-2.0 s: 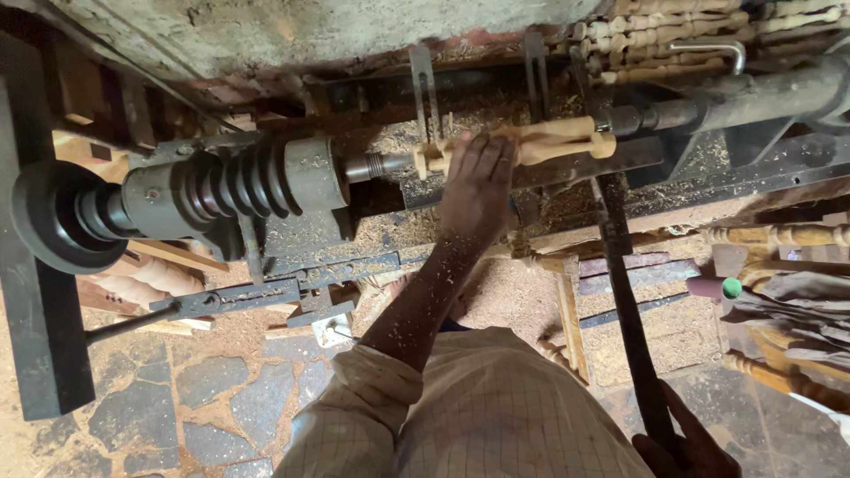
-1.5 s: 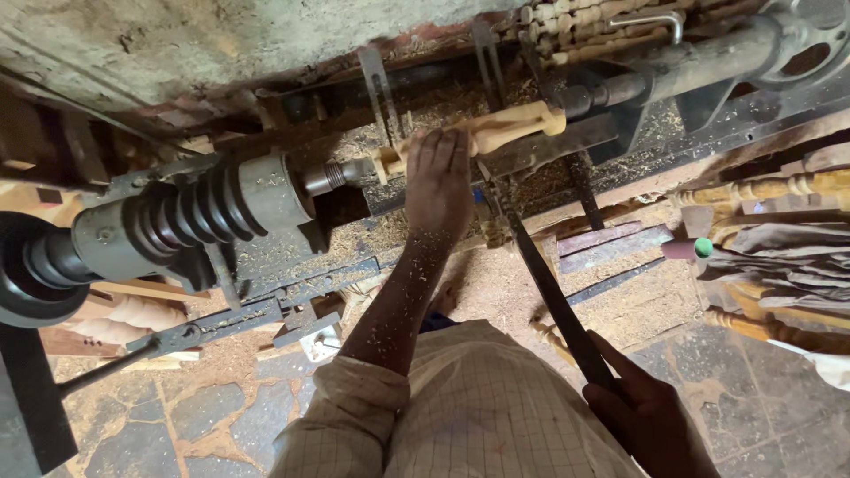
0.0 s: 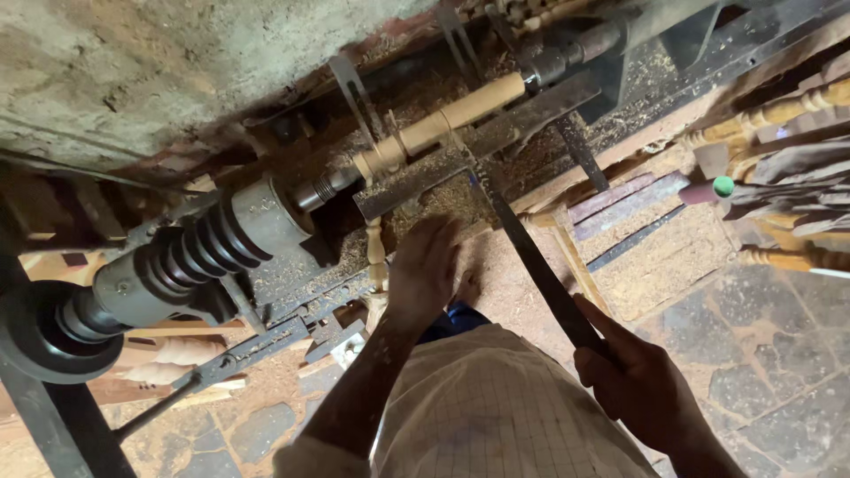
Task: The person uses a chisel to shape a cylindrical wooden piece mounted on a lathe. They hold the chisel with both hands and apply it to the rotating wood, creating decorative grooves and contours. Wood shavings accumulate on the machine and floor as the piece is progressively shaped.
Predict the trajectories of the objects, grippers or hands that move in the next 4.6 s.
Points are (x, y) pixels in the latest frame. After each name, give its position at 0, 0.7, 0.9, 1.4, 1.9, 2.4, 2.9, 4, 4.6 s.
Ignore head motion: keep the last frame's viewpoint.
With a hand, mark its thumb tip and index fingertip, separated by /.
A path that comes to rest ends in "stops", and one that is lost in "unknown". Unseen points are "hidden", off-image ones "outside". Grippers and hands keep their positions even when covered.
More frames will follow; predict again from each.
long dark turning chisel: (538, 268) (521, 254) (516, 257) (520, 243) (534, 246) (516, 251) (553, 253) (584, 217) (587, 213)
left hand: (459, 249)/(457, 223) (461, 165)/(483, 148) (467, 163)/(488, 151) (463, 162)/(487, 145) (470, 163)/(482, 146) (453, 168)/(481, 146) (494, 160)/(502, 150) (492, 146)/(503, 130) (484, 149)/(498, 132)
right hand: (576, 355)/(582, 300) (561, 353)/(571, 303) (548, 358)/(563, 313) (565, 348)/(575, 302) (587, 346)/(590, 299) (552, 350)/(563, 300) (603, 342)/(601, 296) (658, 280)/(635, 242) (668, 268)/(641, 231)

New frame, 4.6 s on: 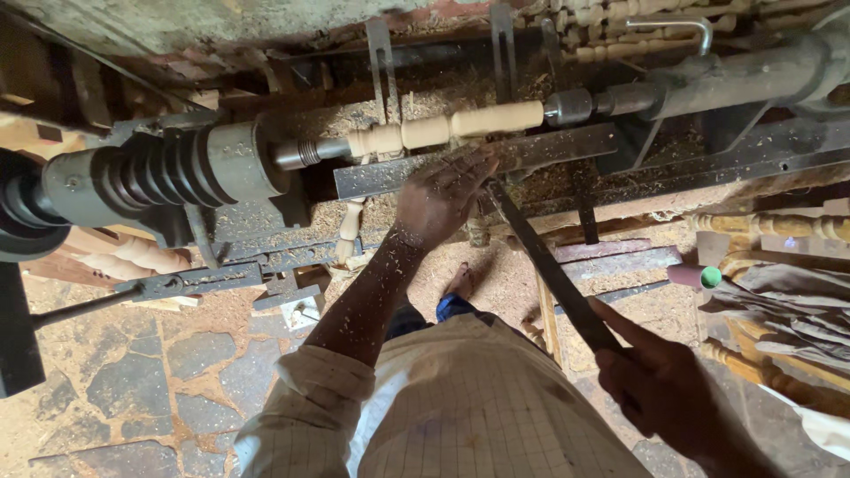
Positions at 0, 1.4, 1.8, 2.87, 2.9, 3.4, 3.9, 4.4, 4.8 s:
long dark turning chisel: (550, 271) (455, 300) (462, 305) (484, 282) (476, 283) (459, 287) (508, 270) (554, 257) (458, 283)
left hand: (475, 171)/(494, 159) (441, 188)/(467, 177) (435, 187)/(457, 183) (442, 170)/(457, 161) (440, 170)/(457, 161) (438, 179)/(455, 169) (451, 172)/(463, 156) (467, 170)/(466, 152) (436, 174)/(458, 163)
right hand: (604, 353)/(596, 306) (443, 398)/(481, 349) (468, 420)/(500, 375) (510, 403)/(538, 358) (495, 406)/(527, 360) (462, 411)/(501, 376) (558, 403)/(575, 344) (621, 346)/(620, 304) (461, 401)/(493, 349)

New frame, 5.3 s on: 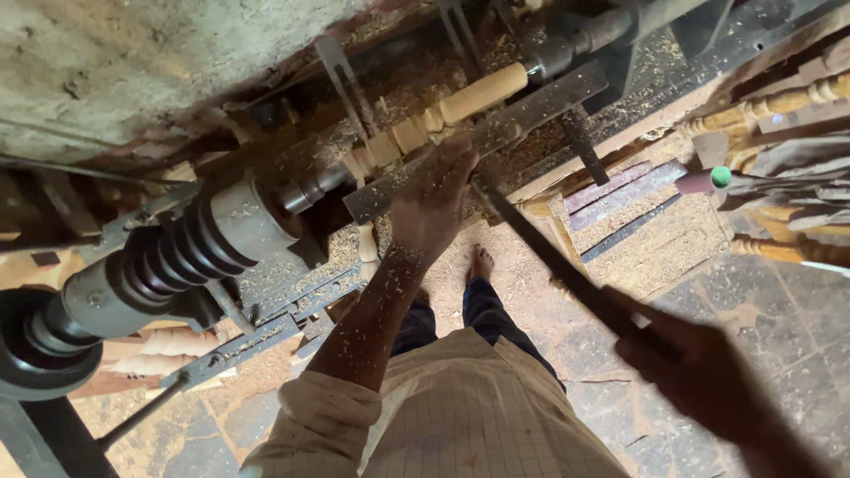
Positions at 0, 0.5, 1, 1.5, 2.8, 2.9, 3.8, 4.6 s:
long dark turning chisel: (555, 262) (509, 291) (511, 285) (520, 278) (559, 219) (562, 215) (544, 227) (512, 261)
left hand: (464, 167)/(472, 153) (445, 177)/(474, 161) (447, 177)/(475, 157) (451, 169)/(473, 152) (441, 169)/(459, 152) (445, 169)/(457, 152) (434, 178)/(450, 156) (430, 186)/(442, 167)
right hand: (615, 346)/(617, 297) (534, 395)/(554, 340) (542, 390)/(563, 334) (555, 380)/(573, 327) (659, 286)/(641, 241) (666, 279)/(647, 234) (650, 307)/(634, 259) (597, 365)/(591, 306)

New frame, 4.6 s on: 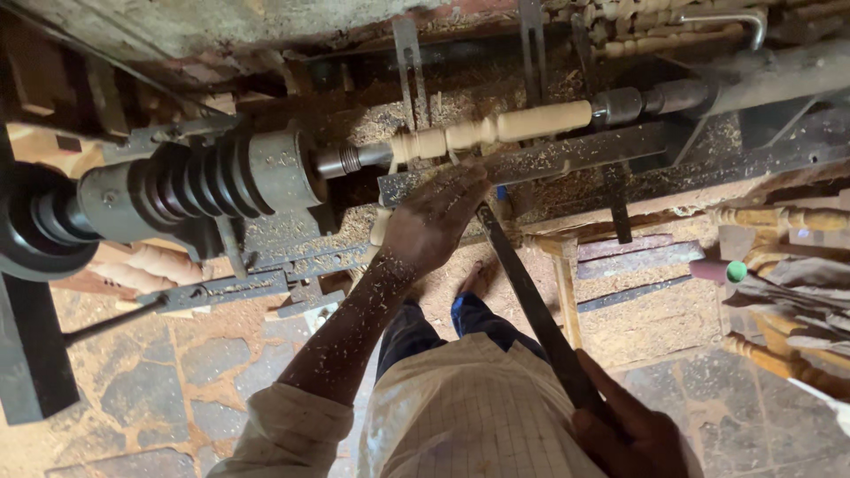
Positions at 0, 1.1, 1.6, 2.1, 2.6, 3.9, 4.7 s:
long dark turning chisel: (525, 289) (446, 318) (437, 313) (443, 306) (514, 310) (559, 294) (619, 279)
left hand: (469, 192)/(487, 178) (427, 205)/(452, 185) (436, 203)/(451, 179) (431, 200)/(452, 176) (461, 194)/(473, 181) (478, 188)/(492, 176) (559, 203)/(564, 172)
right hand: (575, 416)/(585, 357) (442, 441)/(479, 395) (426, 437)/(468, 393) (434, 434)/(474, 388) (555, 430)/(571, 378) (606, 398)/(609, 341) (670, 378)/(676, 333)

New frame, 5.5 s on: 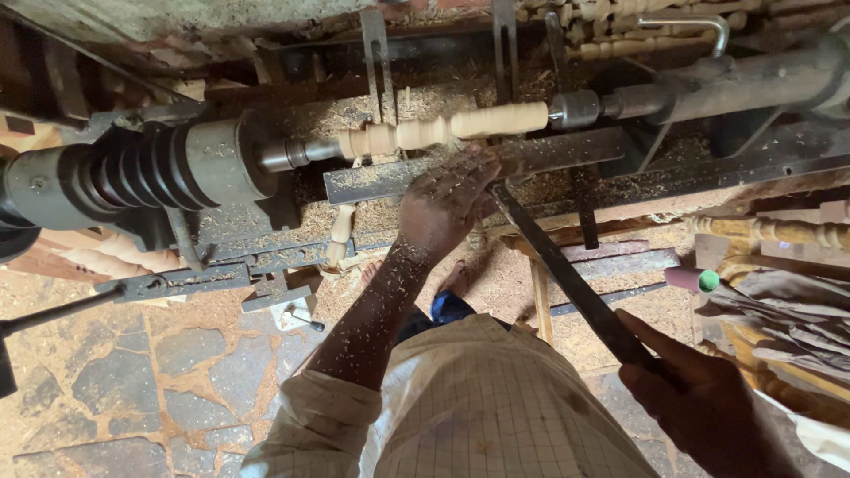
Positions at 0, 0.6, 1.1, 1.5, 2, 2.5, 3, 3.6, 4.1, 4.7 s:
long dark turning chisel: (568, 276) (606, 288) (535, 295) (566, 291) (640, 243) (565, 288) (512, 292) (489, 296) (568, 288) (590, 283)
left hand: (493, 188)/(496, 164) (526, 169)/(537, 159) (535, 179)/(553, 165) (516, 173)/(529, 166) (533, 171)/(530, 154) (523, 190)/(533, 165) (500, 186)/(532, 166) (518, 182)/(543, 160) (532, 178)/(546, 165) (557, 171)/(571, 156)
right hand: (623, 375)/(624, 323) (655, 385)/(661, 336) (520, 401)/(558, 367) (600, 397)/(619, 350) (710, 313)/(688, 272) (591, 390)/(610, 349) (499, 401)/(533, 371) (457, 390)/(500, 360) (587, 401)/(607, 356) (612, 389)/(629, 353)

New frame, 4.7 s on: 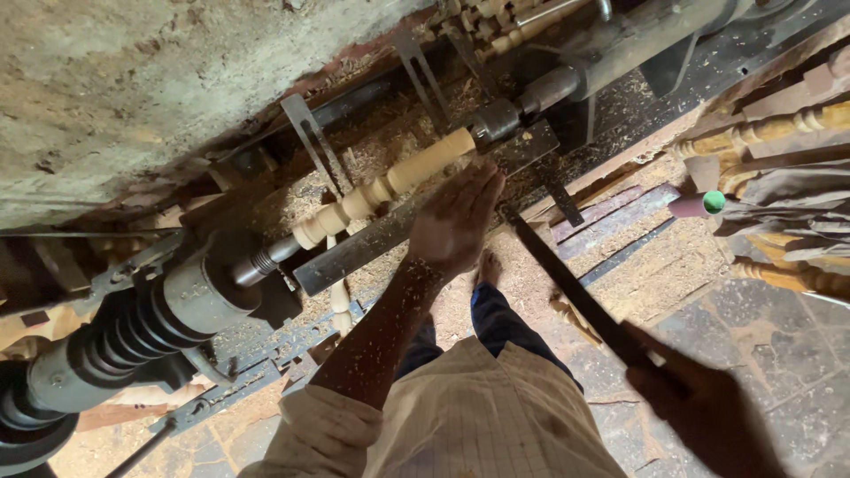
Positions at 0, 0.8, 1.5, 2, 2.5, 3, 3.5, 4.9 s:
long dark turning chisel: (568, 283) (569, 281) (608, 231) (507, 301) (507, 311) (563, 260) (599, 224) (531, 297)
left hand: (495, 194)/(501, 176) (490, 193)/(497, 178) (491, 191)/(483, 174) (469, 204)/(474, 186) (474, 220)/(478, 202) (474, 205)/(482, 188) (465, 200)/(464, 184) (456, 217)/(460, 205)
right hand: (630, 374)/(636, 331) (625, 387)/(637, 321) (700, 290)/(675, 247) (534, 411)/(566, 366) (523, 417)/(558, 367) (663, 361)/(657, 296) (685, 278)/(662, 229) (593, 399)/(603, 331)

